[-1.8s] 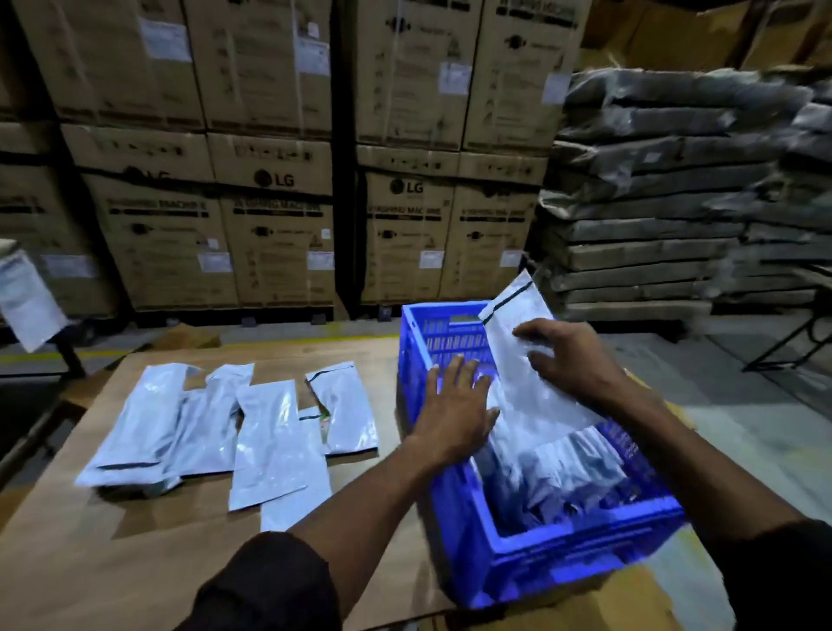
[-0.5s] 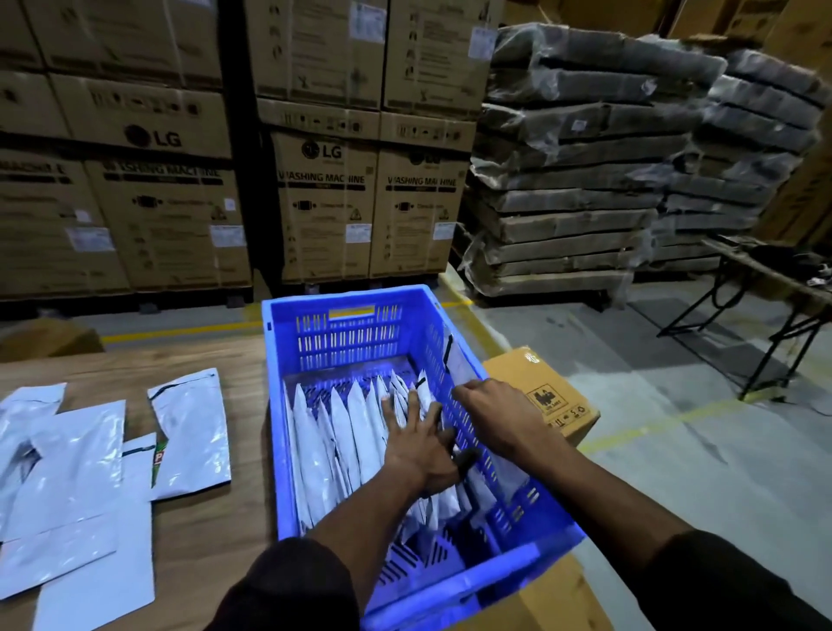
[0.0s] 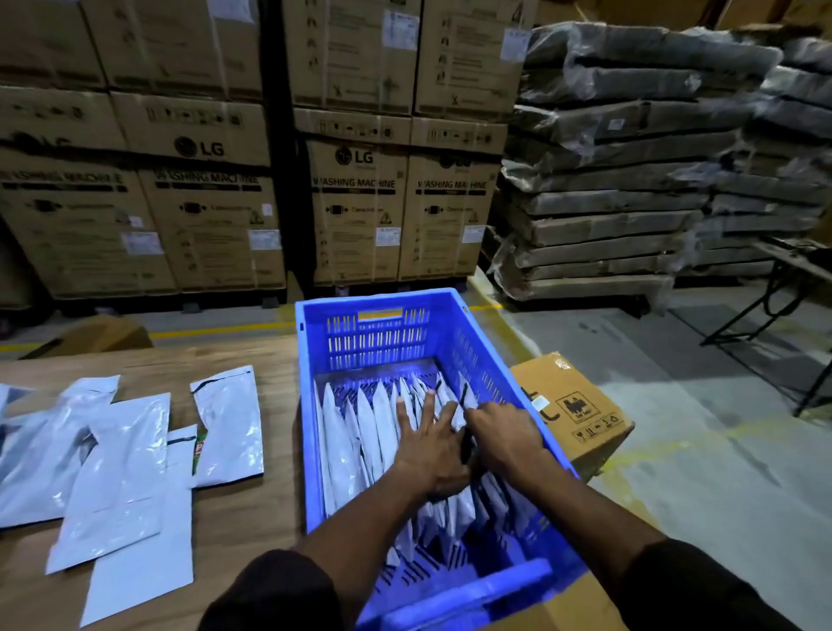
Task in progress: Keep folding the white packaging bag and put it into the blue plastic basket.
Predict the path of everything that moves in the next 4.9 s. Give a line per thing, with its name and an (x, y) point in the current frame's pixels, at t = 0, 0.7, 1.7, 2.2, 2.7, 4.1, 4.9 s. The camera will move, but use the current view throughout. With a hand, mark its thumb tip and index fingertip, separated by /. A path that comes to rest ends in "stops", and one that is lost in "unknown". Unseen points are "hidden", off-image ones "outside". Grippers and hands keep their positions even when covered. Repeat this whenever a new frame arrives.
white packaging bag: (497, 462) (485, 438) stops
white packaging bag: (227, 427) (227, 427) (221, 414) (210, 448) (102, 484) outside (144, 618)
left hand: (483, 450)/(465, 420) (255, 399)/(259, 376) (100, 621)/(94, 566) (90, 613)/(84, 554) (54, 625)/(59, 589) outside/(92, 622) outside/(120, 601)
right hand: (476, 429)/(475, 421) (272, 371)/(277, 360) (191, 463)/(210, 433) (216, 506)/(211, 488) (148, 566)/(114, 526) outside/(131, 602) (174, 630)/(174, 567)

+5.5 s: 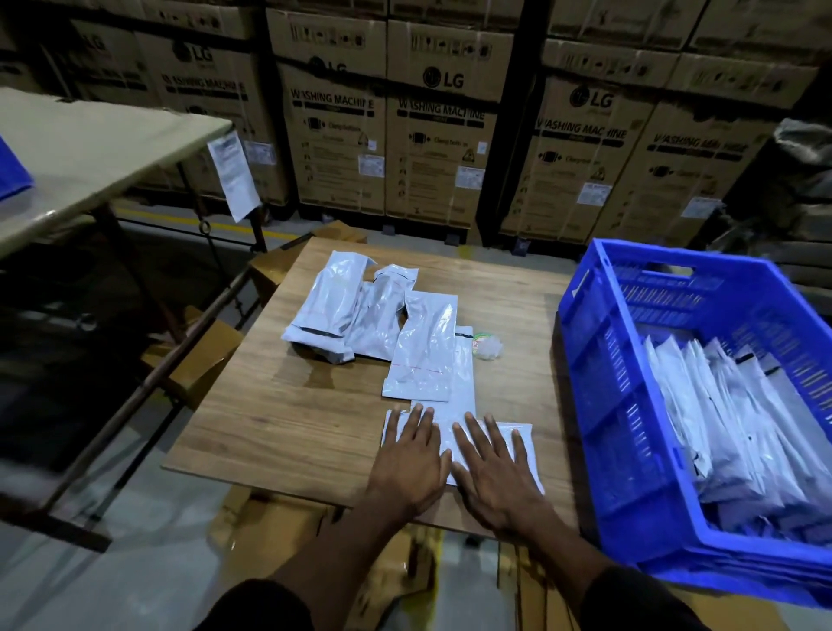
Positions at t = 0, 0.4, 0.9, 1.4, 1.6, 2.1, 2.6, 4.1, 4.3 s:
white packaging bag: (462, 453) (450, 457) (451, 459) (450, 459) (448, 457) (452, 459) (453, 460) (434, 446) (450, 451)
left hand: (443, 458)/(427, 444) (436, 465)/(438, 433) (439, 467)/(435, 436) (440, 471)/(437, 436) (436, 468)/(438, 435) (433, 469)/(425, 432) (433, 473)/(431, 432) (423, 469)/(420, 418) (433, 476)/(423, 433)
right hand: (457, 461)/(458, 425) (456, 470)/(452, 437) (455, 475)/(455, 441) (453, 476)/(452, 441) (456, 469)/(459, 431) (469, 470)/(480, 432) (471, 483)/(480, 437) (478, 453)/(452, 456) (494, 431)/(471, 423)

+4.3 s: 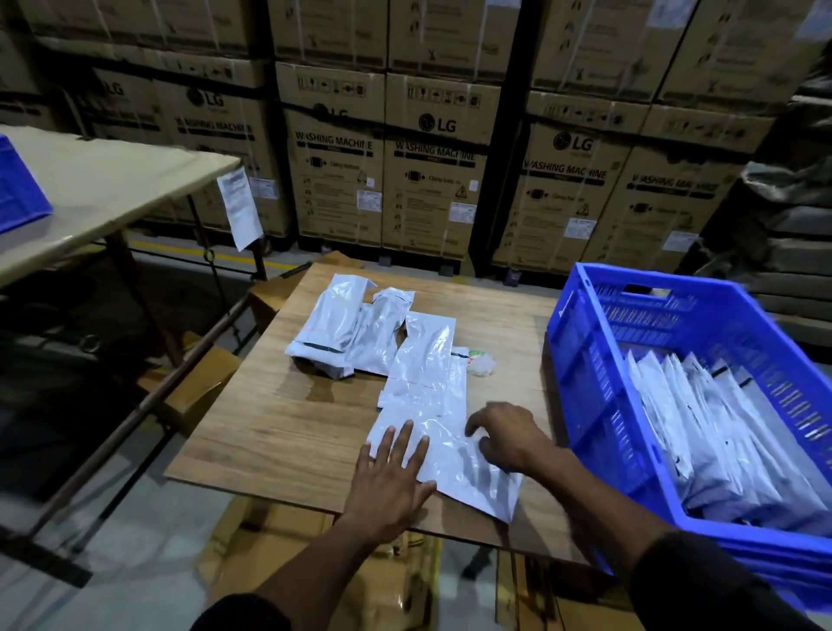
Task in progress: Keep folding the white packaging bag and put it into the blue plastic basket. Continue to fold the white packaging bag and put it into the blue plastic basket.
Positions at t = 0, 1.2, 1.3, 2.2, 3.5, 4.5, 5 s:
white packaging bag: (446, 459) (439, 476) (439, 477) (443, 478) (436, 430) (644, 327) (818, 399)
left hand: (429, 484)/(420, 444) (427, 481)/(419, 450) (426, 484)/(416, 451) (431, 488)/(421, 449) (405, 443)/(407, 388) (571, 386)/(556, 363) (750, 438)/(726, 401)
right hand: (488, 439)/(466, 432) (443, 492)/(445, 462) (443, 495)/(450, 461) (454, 497)/(462, 455) (451, 469)/(452, 465) (648, 338)/(622, 310) (820, 401)/(778, 377)

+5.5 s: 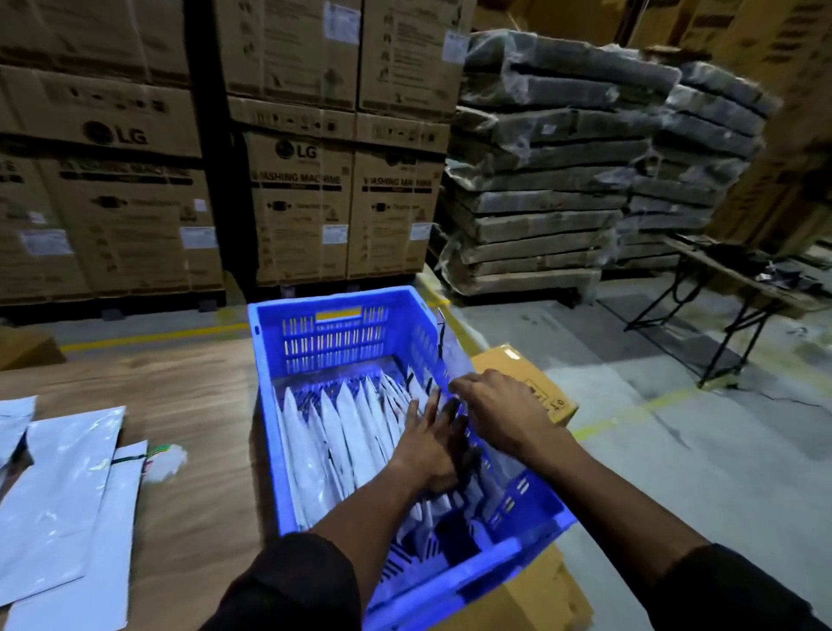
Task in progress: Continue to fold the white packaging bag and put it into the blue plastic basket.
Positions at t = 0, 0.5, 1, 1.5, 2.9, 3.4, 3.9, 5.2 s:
white packaging bag: (474, 416) (458, 423) (451, 437) (455, 441) hidden hidden hidden hidden
white packaging bag: (55, 501) (55, 501) (55, 501) (55, 501) (49, 496) (19, 599) outside outside
left hand: (477, 447)/(465, 405) (456, 455)/(444, 411) (443, 470)/(425, 413) (449, 482)/(408, 421) outside/(34, 587) outside outside outside
right hand: (472, 402)/(458, 390) (452, 430)/(443, 421) (437, 442)/(434, 428) (424, 438)/(426, 418) (44, 630)/(101, 557) (64, 597)/(95, 533) outside/(71, 588) outside

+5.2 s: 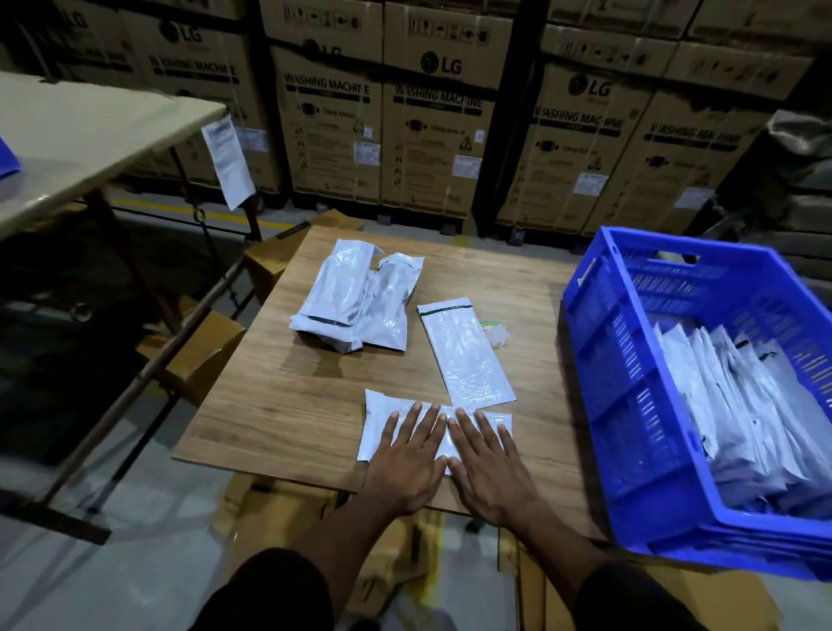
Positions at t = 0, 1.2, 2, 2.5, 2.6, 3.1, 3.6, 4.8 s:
left hand: (440, 459)/(436, 426) (427, 451)/(424, 413) (423, 454)/(416, 415) (422, 451)/(409, 409) (426, 464)/(406, 410) (390, 462)/(406, 422) (413, 422)/(415, 379) (435, 456)/(419, 414)
right hand: (453, 456)/(456, 426) (440, 457)/(439, 425) (441, 474)/(442, 431) (460, 471)/(463, 468) (457, 464)/(462, 459) (456, 479)/(452, 484) (483, 419)/(460, 418) (452, 463)/(453, 422)

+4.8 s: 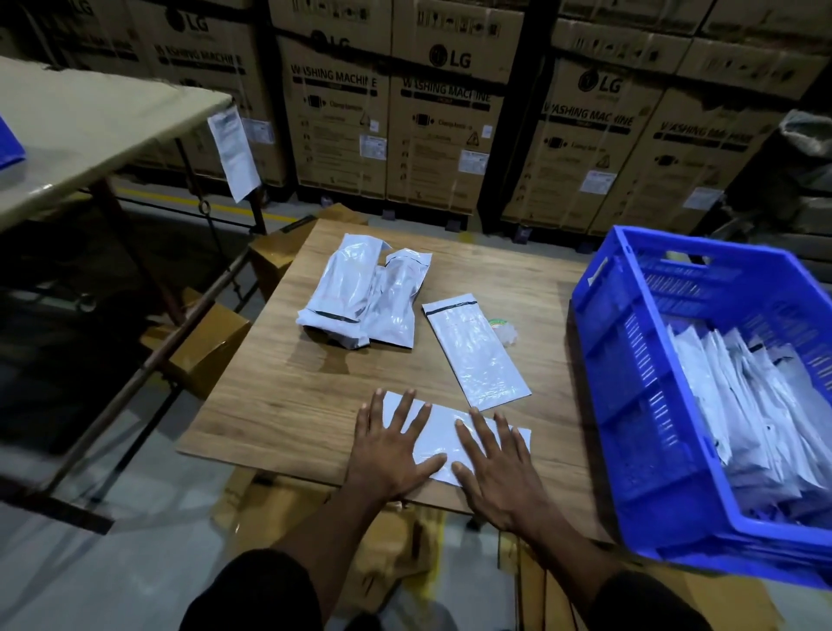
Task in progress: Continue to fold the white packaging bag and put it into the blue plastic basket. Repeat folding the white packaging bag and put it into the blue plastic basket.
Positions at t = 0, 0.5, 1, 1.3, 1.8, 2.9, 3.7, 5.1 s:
white packaging bag: (450, 441) (444, 442) (448, 443) (451, 439) (444, 419) (644, 307) outside outside
left hand: (441, 455)/(425, 412) (462, 464)/(462, 425) (432, 460)/(425, 415) (434, 454)/(426, 412) (399, 439)/(413, 417) (588, 354)/(582, 328) (817, 460)/(805, 411) (820, 449)/(781, 416)
right hand: (459, 463)/(460, 421) (477, 460)/(480, 421) (461, 479)/(467, 425) (463, 479)/(467, 470) (446, 479)/(439, 466) (644, 315)/(630, 283) outside outside/(820, 398)

